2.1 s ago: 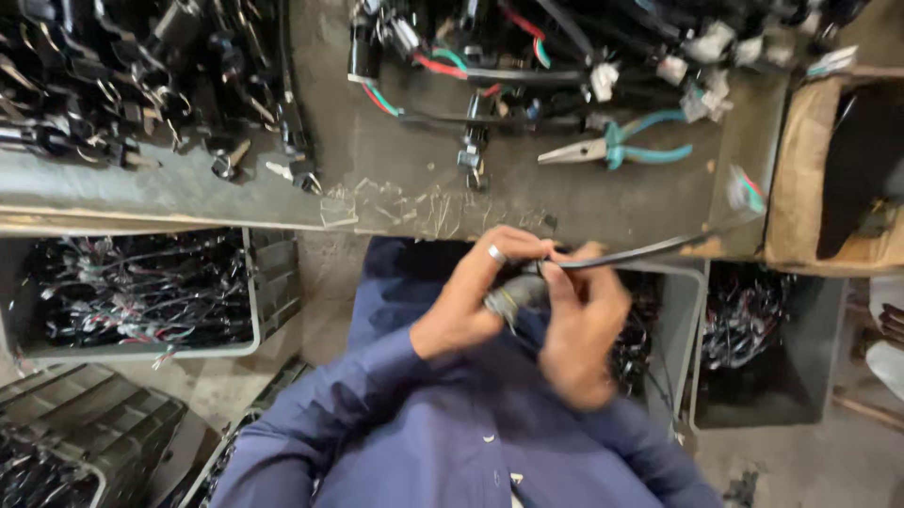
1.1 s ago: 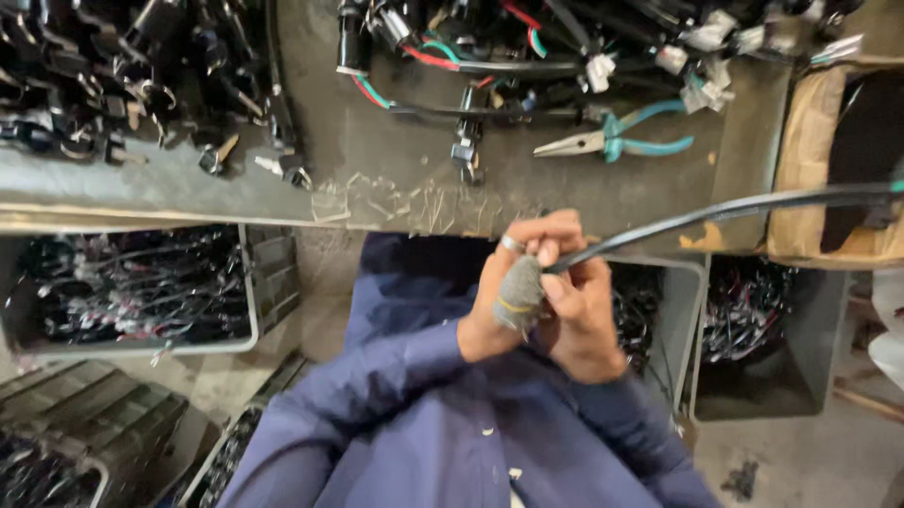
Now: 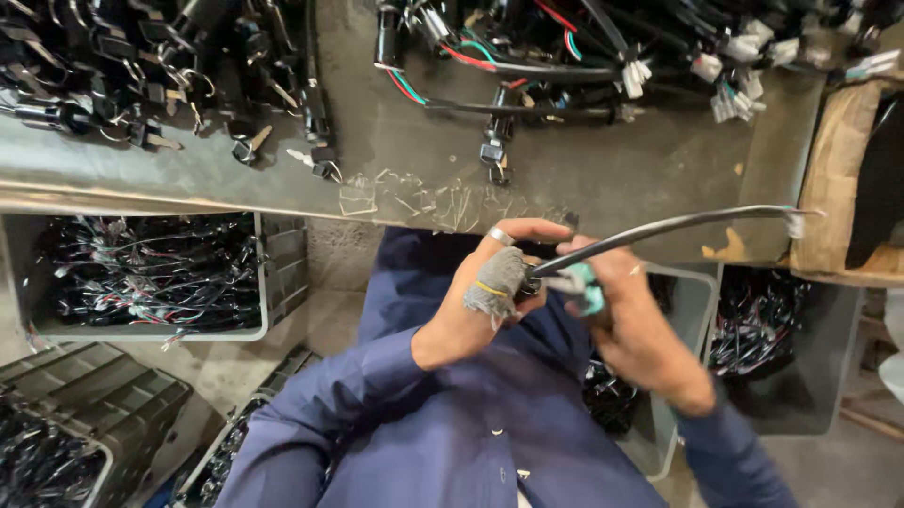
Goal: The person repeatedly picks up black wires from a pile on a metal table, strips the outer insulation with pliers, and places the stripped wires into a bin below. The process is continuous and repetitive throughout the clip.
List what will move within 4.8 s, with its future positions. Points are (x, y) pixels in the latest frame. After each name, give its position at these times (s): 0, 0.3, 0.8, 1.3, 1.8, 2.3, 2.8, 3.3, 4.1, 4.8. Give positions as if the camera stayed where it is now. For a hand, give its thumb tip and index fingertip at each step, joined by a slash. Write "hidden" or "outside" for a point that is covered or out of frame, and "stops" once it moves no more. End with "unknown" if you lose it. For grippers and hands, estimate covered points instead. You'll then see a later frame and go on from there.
teal-handled long-nose pliers: (582, 286) (578, 289) (557, 283) (551, 279) (542, 289) (538, 293) (584, 273) (655, 140) stops
ignition switch with black cable: (629, 236) (630, 262) (544, 182) (549, 189) (550, 199) (551, 196) (330, 211) hidden hidden hidden
ignition switch with black cable: (455, 106) (455, 106) (455, 106) (455, 106) (455, 106) (455, 106) (455, 106) (382, 20) (681, 268) (640, 242)
left hand: (541, 270)/(559, 237) (552, 299)/(565, 255) (517, 284)/(523, 239) (517, 279)/(511, 263) (488, 280)/(488, 244) (488, 288)/(492, 248) (369, 267)/(349, 174) (367, 74)/outside (563, 302)/(576, 276) (525, 278)/(529, 263)
right hand: (576, 310)/(578, 255) (584, 303)/(572, 261) (576, 310)/(564, 259) (572, 307)/(555, 266) (555, 299)/(556, 279) (540, 309)/(544, 287) (579, 249)/(587, 236) (621, 215)/(620, 184) outside/(832, 186) (608, 244)/(585, 229)

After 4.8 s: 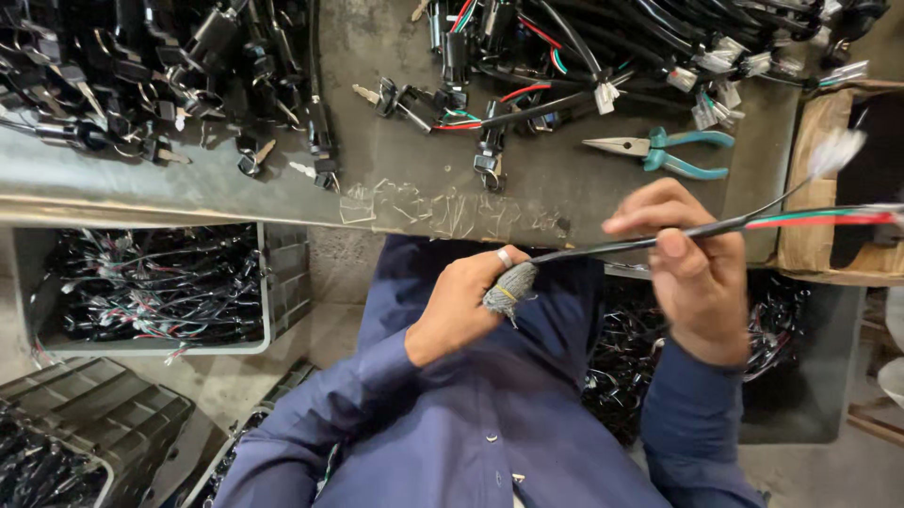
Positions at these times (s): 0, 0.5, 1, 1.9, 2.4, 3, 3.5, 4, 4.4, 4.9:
teal-handled long-nose pliers: (655, 150) (655, 150) (655, 150) (655, 150) (661, 163) (574, 281) (558, 278) (558, 284) (544, 289) (541, 289)
ignition switch with black cable: (643, 244) (627, 253) (636, 268) (662, 230) (583, 154) (654, 260) (568, 176) (570, 179) (567, 187) (564, 185)
left hand: (528, 281)/(532, 266) (529, 285)/(530, 240) (528, 297)/(538, 257) (570, 280)/(574, 245) (512, 239)/(508, 226) (539, 311)/(551, 263) (519, 284)/(521, 253) (521, 284)/(515, 268) (494, 275)/(488, 251) (495, 281)/(494, 247)
right hand: (609, 246)/(586, 231) (555, 270)/(562, 256) (544, 270)/(572, 221) (565, 294)/(559, 268) (642, 177)/(694, 158) (575, 287)/(571, 258) (578, 304)/(565, 261) (576, 307)/(553, 267) (553, 299)/(553, 282) (537, 304)/(539, 283)

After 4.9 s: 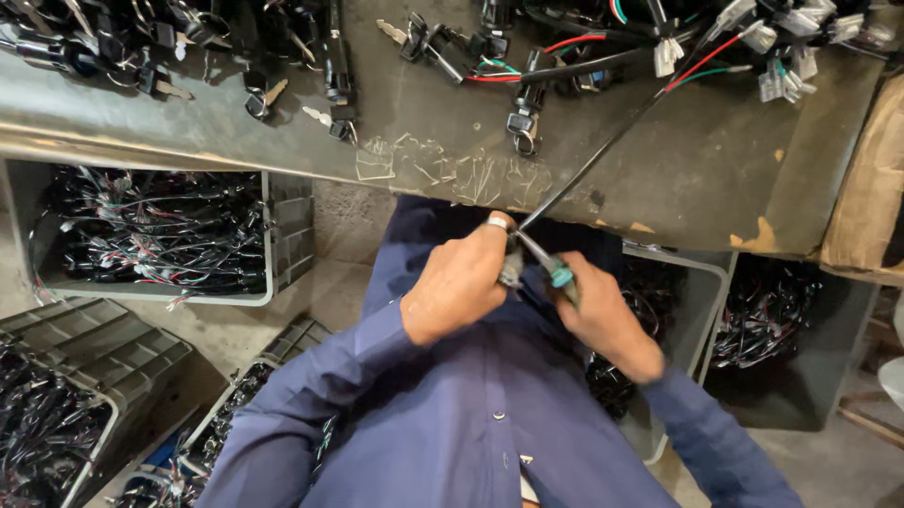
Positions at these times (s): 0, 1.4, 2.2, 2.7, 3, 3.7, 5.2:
teal-handled long-nose pliers: (558, 272) (673, 154) (724, 118) stops
ignition switch with black cable: (540, 75) (531, 47) (655, 245) (636, 263) (673, 226) (662, 242) (659, 227)
left hand: (509, 260)/(511, 223) (444, 77)/(461, 28) (578, 307)/(591, 269) (557, 293)/(562, 272) (552, 266)/(565, 233) (565, 270)/(577, 226) (552, 277)/(557, 231)
right hand: (548, 286)/(553, 264) (670, 185)/(691, 152) (810, 198)/(727, 232) (810, 233)/(719, 240) (603, 239)/(596, 222) (582, 242)/(592, 230) (580, 258)/(587, 235)

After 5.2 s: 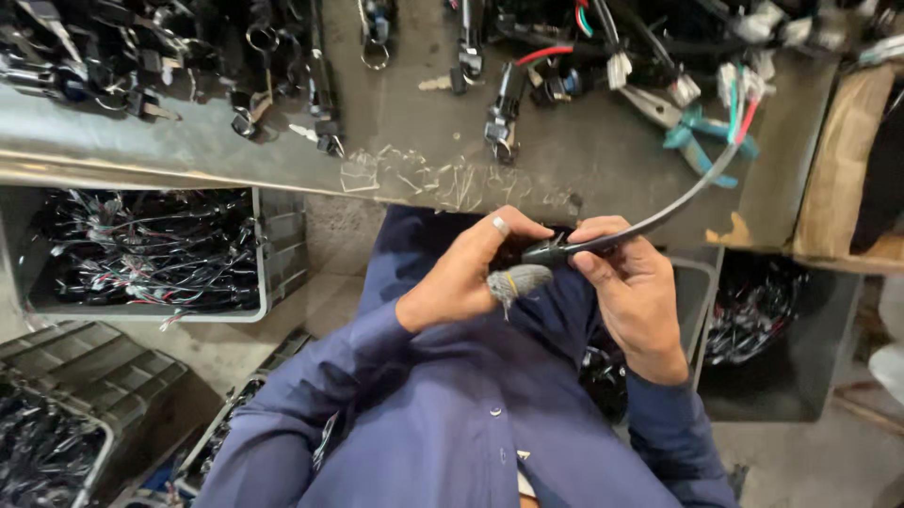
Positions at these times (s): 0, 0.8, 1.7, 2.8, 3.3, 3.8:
teal-handled long-nose pliers: (682, 127) (682, 127) (684, 139) (568, 276) (557, 267) (549, 279)
ignition switch with black cable: (636, 229) (603, 189) (617, 162) (589, 164) (576, 162) (587, 184)
left hand: (539, 281)/(541, 237) (529, 242)/(536, 212) (542, 243)/(536, 220) (519, 277)/(525, 236) (519, 264)/(511, 249) (487, 263)/(490, 230)
right hand: (565, 262)/(571, 240) (539, 282)/(538, 242) (650, 151)/(721, 133) (580, 302)/(567, 252) (571, 287)/(554, 256) (545, 293)/(557, 278)

